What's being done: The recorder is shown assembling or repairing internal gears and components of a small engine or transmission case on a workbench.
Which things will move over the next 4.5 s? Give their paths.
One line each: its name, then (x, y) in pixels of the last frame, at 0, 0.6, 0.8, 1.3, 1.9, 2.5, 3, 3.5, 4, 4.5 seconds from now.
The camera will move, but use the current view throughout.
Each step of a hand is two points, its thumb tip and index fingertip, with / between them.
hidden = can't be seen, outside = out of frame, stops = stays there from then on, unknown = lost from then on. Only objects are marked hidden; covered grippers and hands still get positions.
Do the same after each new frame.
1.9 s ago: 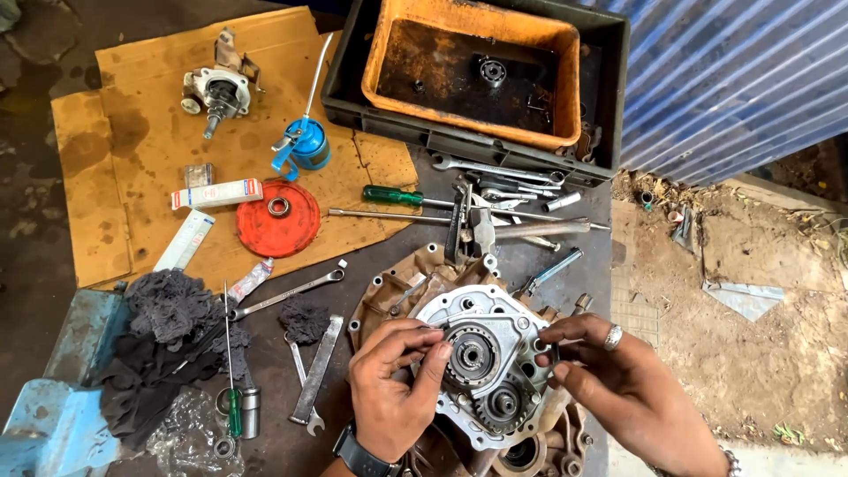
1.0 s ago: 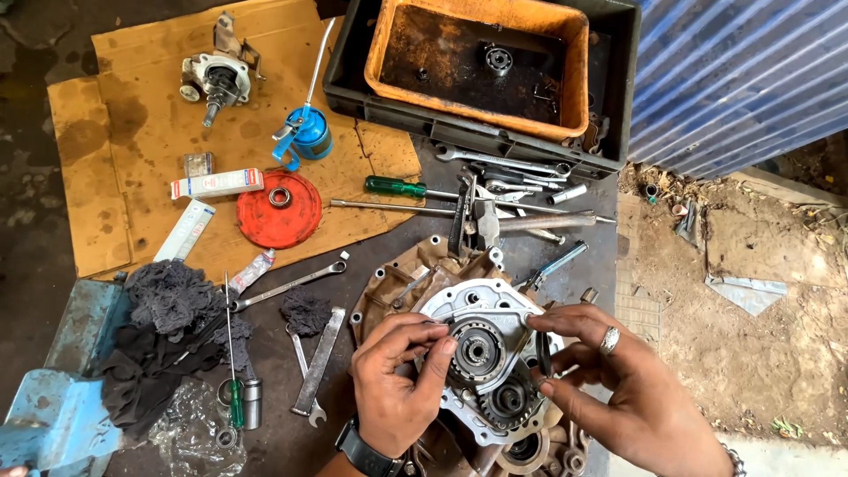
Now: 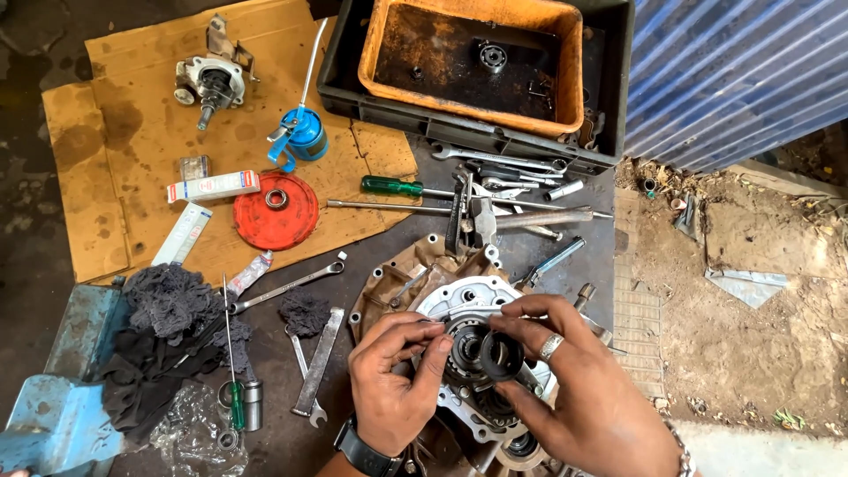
black ring washer: (501, 355) (472, 356) (472, 348) (473, 350) (473, 348) (471, 343) (463, 352) (474, 354) (469, 348) (461, 348)
left hand: (445, 338)/(440, 327) (437, 340)/(438, 326) (447, 343)/(439, 328) (455, 346)/(440, 328) (454, 344)/(438, 326) (387, 332)/(448, 304) (409, 407)/(403, 400) (437, 334)/(438, 325) stops
right hand: (505, 391)/(493, 317) (506, 375)/(447, 333) (502, 386)/(456, 313) (490, 378)/(477, 322) (495, 366)/(478, 324) (487, 357)/(478, 333) (495, 376)/(490, 310) (488, 388)/(491, 325) (466, 375)/(467, 304) (473, 370)/(461, 304)

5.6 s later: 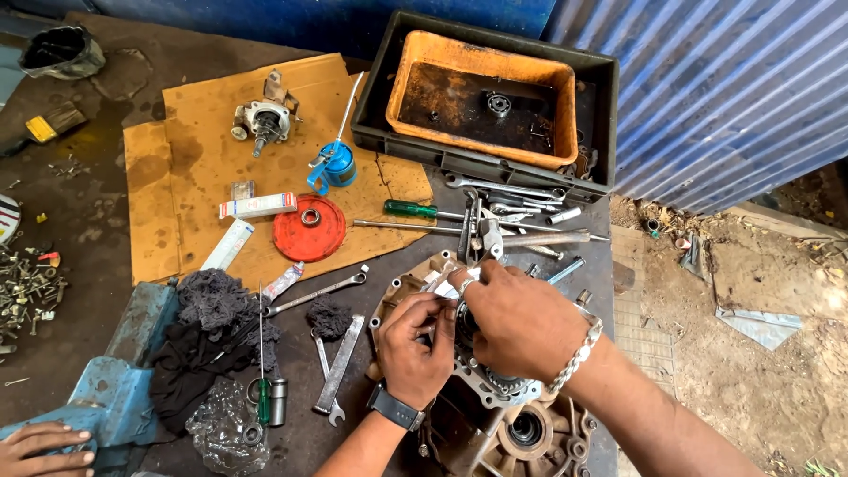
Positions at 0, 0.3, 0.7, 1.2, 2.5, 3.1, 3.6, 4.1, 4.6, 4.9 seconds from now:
black ring washer: (468, 319) (500, 330) (542, 343) (598, 362) (565, 375) (519, 346) (483, 312) (479, 307) stops
left hand: (450, 309)/(449, 303) (447, 309)/(449, 301) (448, 308)/(449, 304) (450, 310)/(449, 304) (448, 303)/(452, 296) (450, 305)/(451, 297) (448, 304)/(451, 297) (449, 297)/(449, 293) (451, 294)/(451, 286) (453, 294)/(451, 282)
right hand: (488, 341)/(456, 273) (484, 342)/(461, 274) (485, 339)/(459, 261) (614, 384)/(582, 333) (596, 382)/(562, 342) (536, 360)/(528, 320) (489, 337)/(474, 262) (479, 332)/(470, 254) (483, 329)/(491, 278) (482, 324)/(493, 286)

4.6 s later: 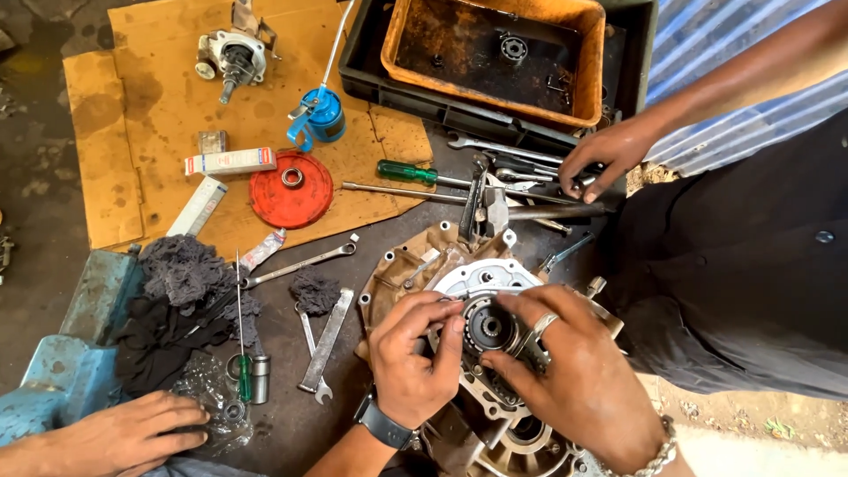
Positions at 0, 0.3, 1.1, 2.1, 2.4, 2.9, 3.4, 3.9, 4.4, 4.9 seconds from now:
left hand: (455, 315)/(455, 304) (457, 313)/(454, 299) (459, 307)/(454, 295) (503, 367)/(507, 353) (495, 345)/(475, 349) (490, 341)/(463, 350) (488, 361)/(501, 347) (492, 349)/(492, 345) (489, 352)/(499, 343) (486, 343)/(496, 332)
right hand: (492, 360)/(503, 299) (491, 352)/(505, 306) (486, 343)/(508, 308) (610, 381)/(576, 378) (561, 401)/(530, 373) (590, 379)/(544, 350) (534, 363)/(538, 349) (560, 331)/(537, 351) (581, 352)/(529, 355) (538, 422)/(543, 412)

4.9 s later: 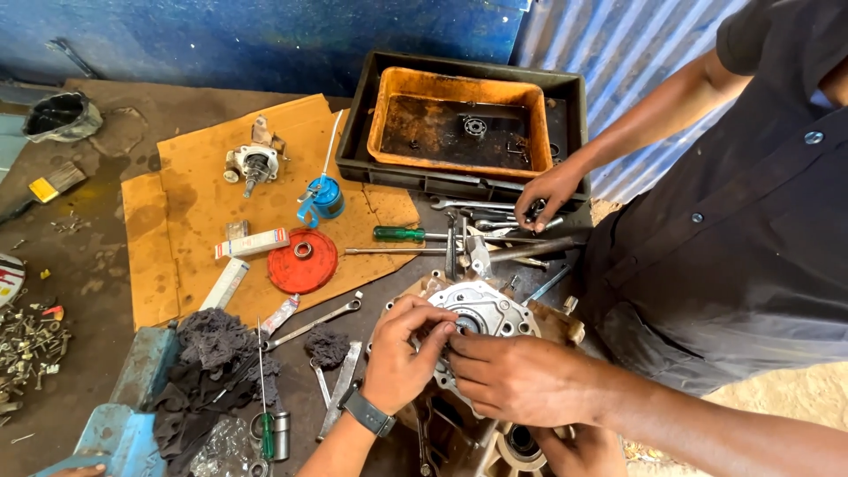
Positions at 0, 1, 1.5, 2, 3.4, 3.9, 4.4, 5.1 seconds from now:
left hand: (449, 329)/(454, 319) (460, 364)/(455, 321) (465, 366)/(455, 320) (465, 364)/(453, 317) (451, 366)/(452, 317) stops
right hand: (497, 390)/(499, 380) (491, 341)/(477, 341) (495, 373)/(474, 360) (488, 365)/(484, 361) (570, 430)/(580, 404) (559, 430)/(577, 398) (546, 430)/(577, 397) (495, 401)/(480, 377)

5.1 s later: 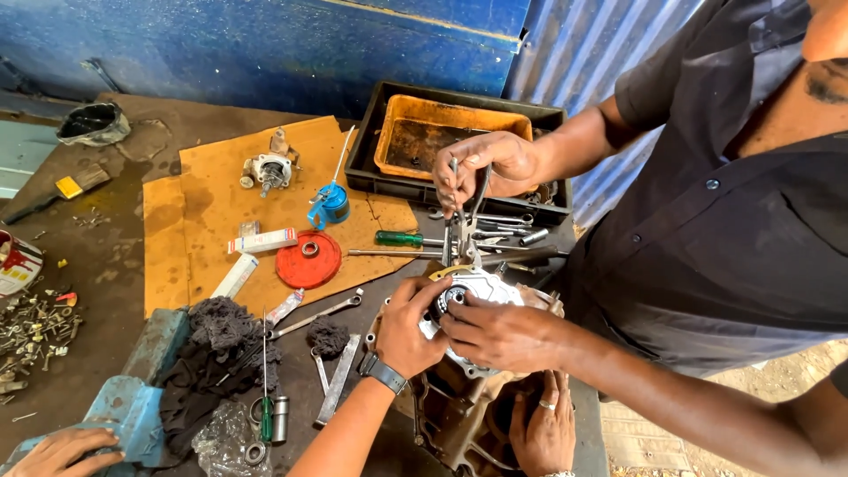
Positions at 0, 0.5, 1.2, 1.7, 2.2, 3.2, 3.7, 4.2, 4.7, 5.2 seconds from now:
right hand: (481, 352)/(468, 332) (491, 342)/(488, 332) (483, 342)/(466, 331) (480, 346)/(464, 333) (480, 343)/(464, 332) (477, 353)/(462, 335) (484, 358)/(467, 345) (490, 455)/(475, 438) (486, 447)/(474, 427) (485, 439)/(476, 414)

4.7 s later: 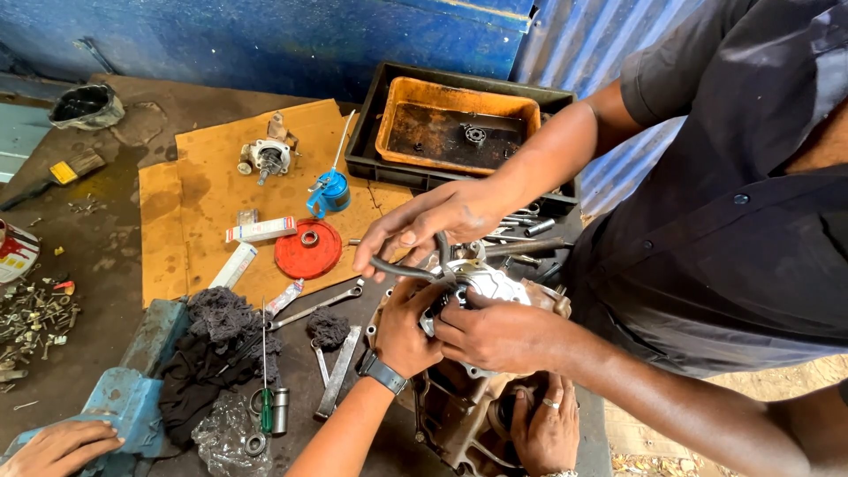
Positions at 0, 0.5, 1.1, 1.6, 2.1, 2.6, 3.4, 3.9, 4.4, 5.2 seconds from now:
left hand: (444, 321)/(447, 280) (446, 324)/(447, 281) (445, 320)/(442, 284) (457, 316)/(443, 280) (462, 317)/(446, 281) (461, 318)/(446, 282) (460, 317)/(445, 284) (460, 318)/(447, 284) (456, 313)/(451, 282) (451, 296)/(426, 262)
right hand: (487, 441)/(474, 420) (486, 433)/(477, 408) (489, 422)/(488, 391) (496, 412)/(503, 380) (502, 405)/(518, 371) (510, 398)/(535, 365) (518, 394)/(555, 365) stops

